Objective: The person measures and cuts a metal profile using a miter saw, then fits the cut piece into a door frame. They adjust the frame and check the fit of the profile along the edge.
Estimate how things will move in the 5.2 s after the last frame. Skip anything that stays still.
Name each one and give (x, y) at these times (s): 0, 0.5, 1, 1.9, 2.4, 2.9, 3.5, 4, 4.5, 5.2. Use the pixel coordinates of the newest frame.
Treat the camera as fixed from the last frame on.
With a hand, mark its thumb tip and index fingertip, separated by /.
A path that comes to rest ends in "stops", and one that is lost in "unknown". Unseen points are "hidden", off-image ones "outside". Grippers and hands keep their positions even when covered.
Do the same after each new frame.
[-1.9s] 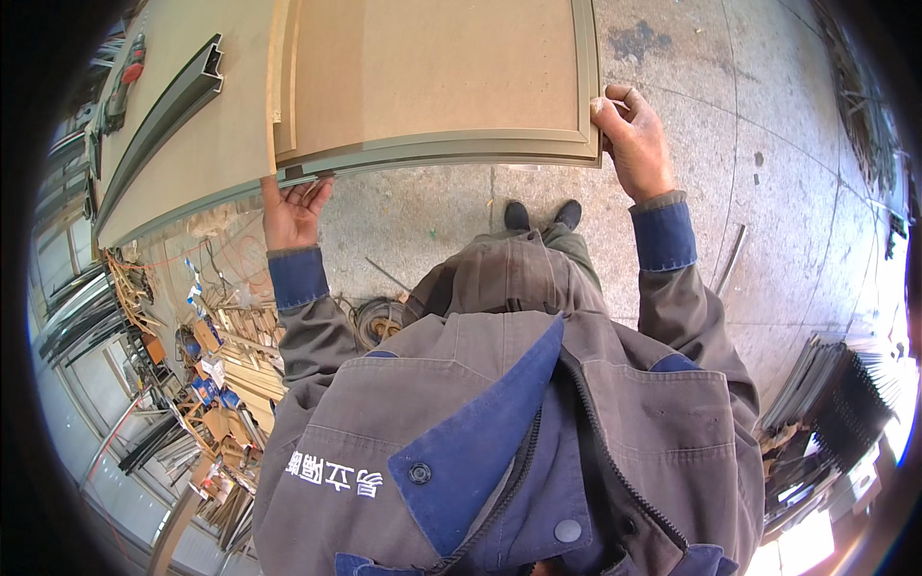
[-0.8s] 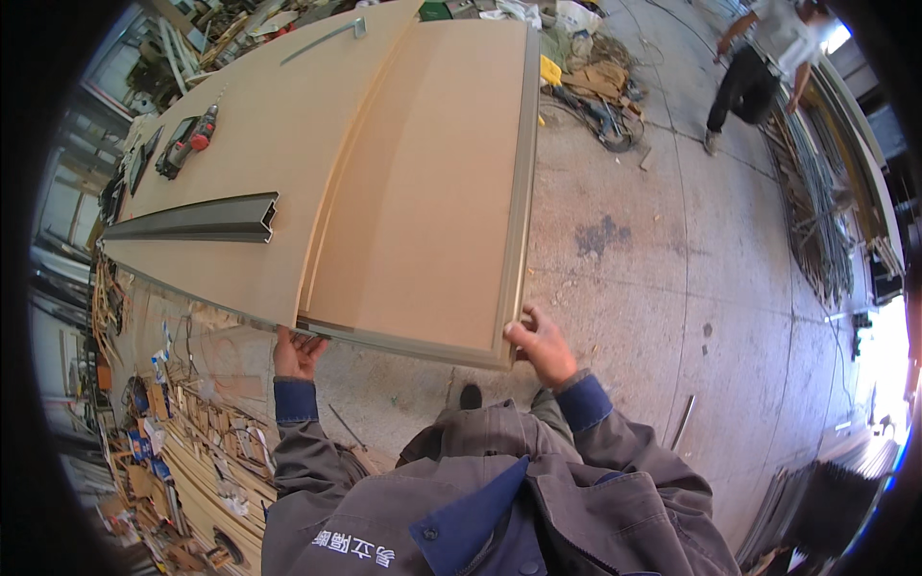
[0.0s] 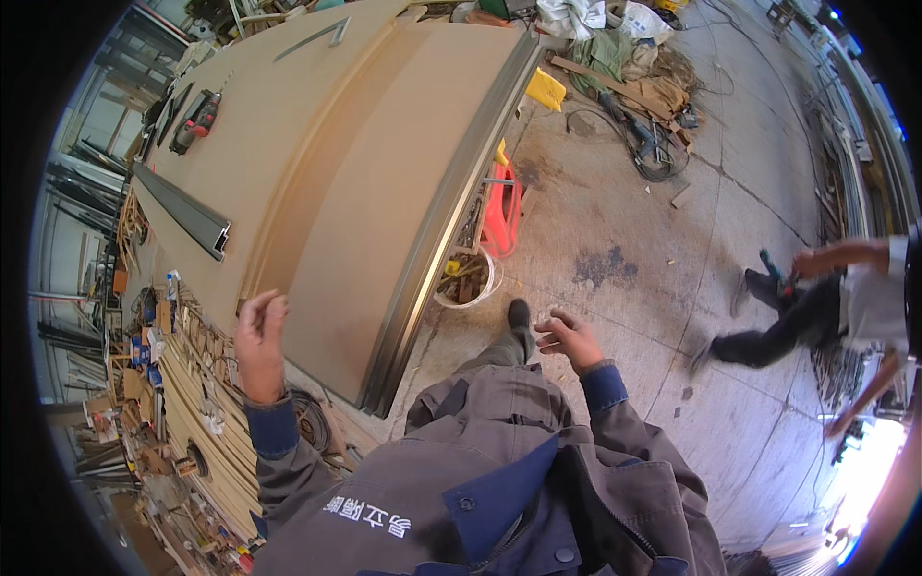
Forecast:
left hand: (276, 303)/(275, 296) (482, 134)/(457, 114) (500, 113)/(447, 87) unknown
right hand: (550, 319)/(550, 311) (633, 287)/(632, 289) (650, 204)/(648, 211) (634, 168)/(633, 177) (635, 163)/(636, 173) (628, 159)/(630, 168) (624, 159)/(625, 167) stops

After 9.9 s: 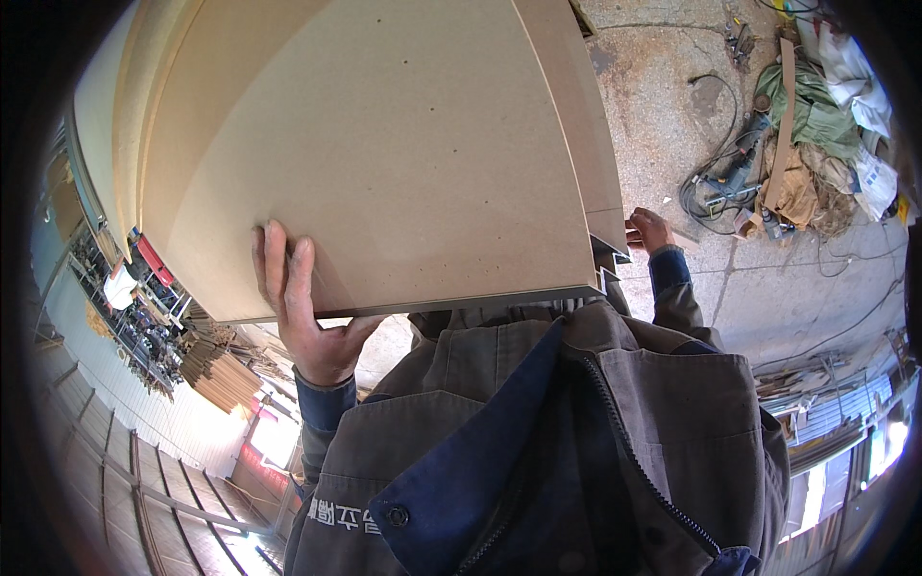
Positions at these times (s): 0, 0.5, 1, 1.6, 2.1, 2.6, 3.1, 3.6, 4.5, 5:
short bronze-grey metal profile: (418, 307) (418, 307) (418, 307) (418, 307) (418, 307) (418, 307) (418, 307) (321, 218) (378, 152) (289, 264)
right hand: (632, 215)/(627, 212) (632, 215)/(627, 211) (632, 215)/(626, 213) (628, 210)/(626, 204) (606, 218)/(608, 199) (530, 238)/(531, 226) (337, 248)/(331, 228) (334, 254)/(326, 230) (370, 219)/(369, 196) (374, 226)/(372, 198)

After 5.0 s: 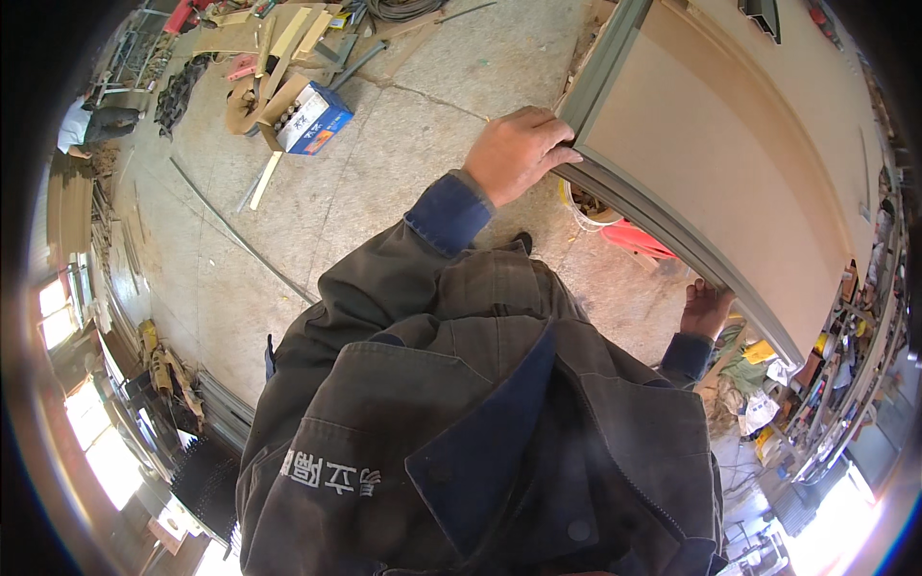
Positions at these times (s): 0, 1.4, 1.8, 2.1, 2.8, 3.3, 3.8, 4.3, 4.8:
short bronze-grey metal profile: (691, 248) (689, 249) (676, 253) (676, 266) (638, 247) outside outside outside hidden
left hand: (576, 157)/(564, 138) (555, 145)/(562, 134) (507, 147)/(504, 137) (481, 169)/(488, 171) (254, 62)/(286, 53) (333, 11)/outside outside outside unknown
right hand: (736, 293)/(721, 274) (732, 294)/(720, 272) (722, 295)/(712, 283) (714, 314)/(705, 302) (709, 357)/(714, 323) outside outside outside unknown

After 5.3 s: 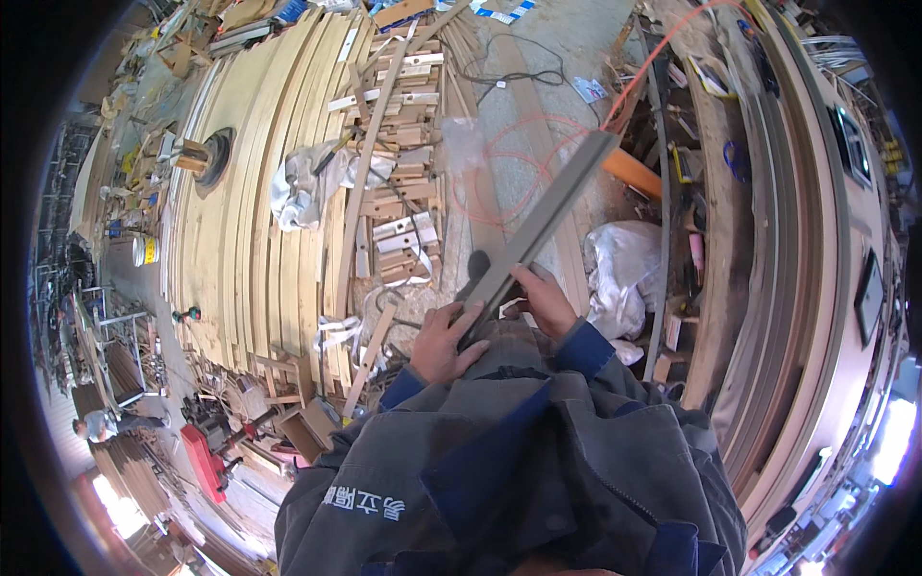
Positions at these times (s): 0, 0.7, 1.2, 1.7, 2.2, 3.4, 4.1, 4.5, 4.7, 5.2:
short bronze-grey metal profile: (511, 264) outside outside outside outside hidden hidden outside hidden hidden
left hand: (481, 348)/(478, 304) (491, 37)/(480, 45) outside outside outside outside outside outside stops
right hand: (512, 266)/(503, 270) (510, 22)/(500, 32) outside outside outside outside outside outside outside outside

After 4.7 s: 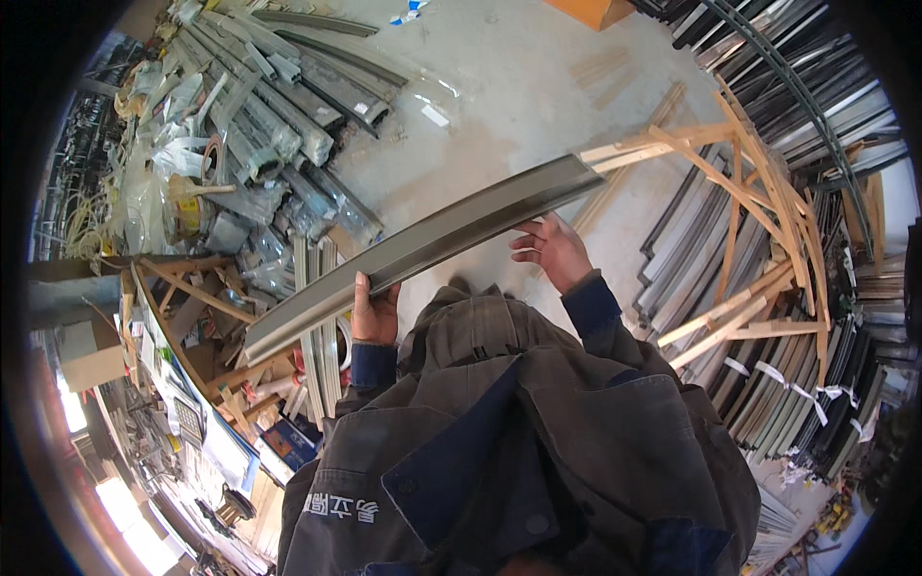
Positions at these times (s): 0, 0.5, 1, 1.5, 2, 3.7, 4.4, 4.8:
short bronze-grey metal profile: (421, 245) (438, 69) outside outside outside outside outside outside
left hand: (355, 278)/(367, 266) (386, 107)/(403, 108) (437, 21)/(425, 20) outside outside outside outside outside
right hand: (547, 214)/(523, 213) (536, 62)/(522, 62) outside/(521, 0) outside outside outside outside outside

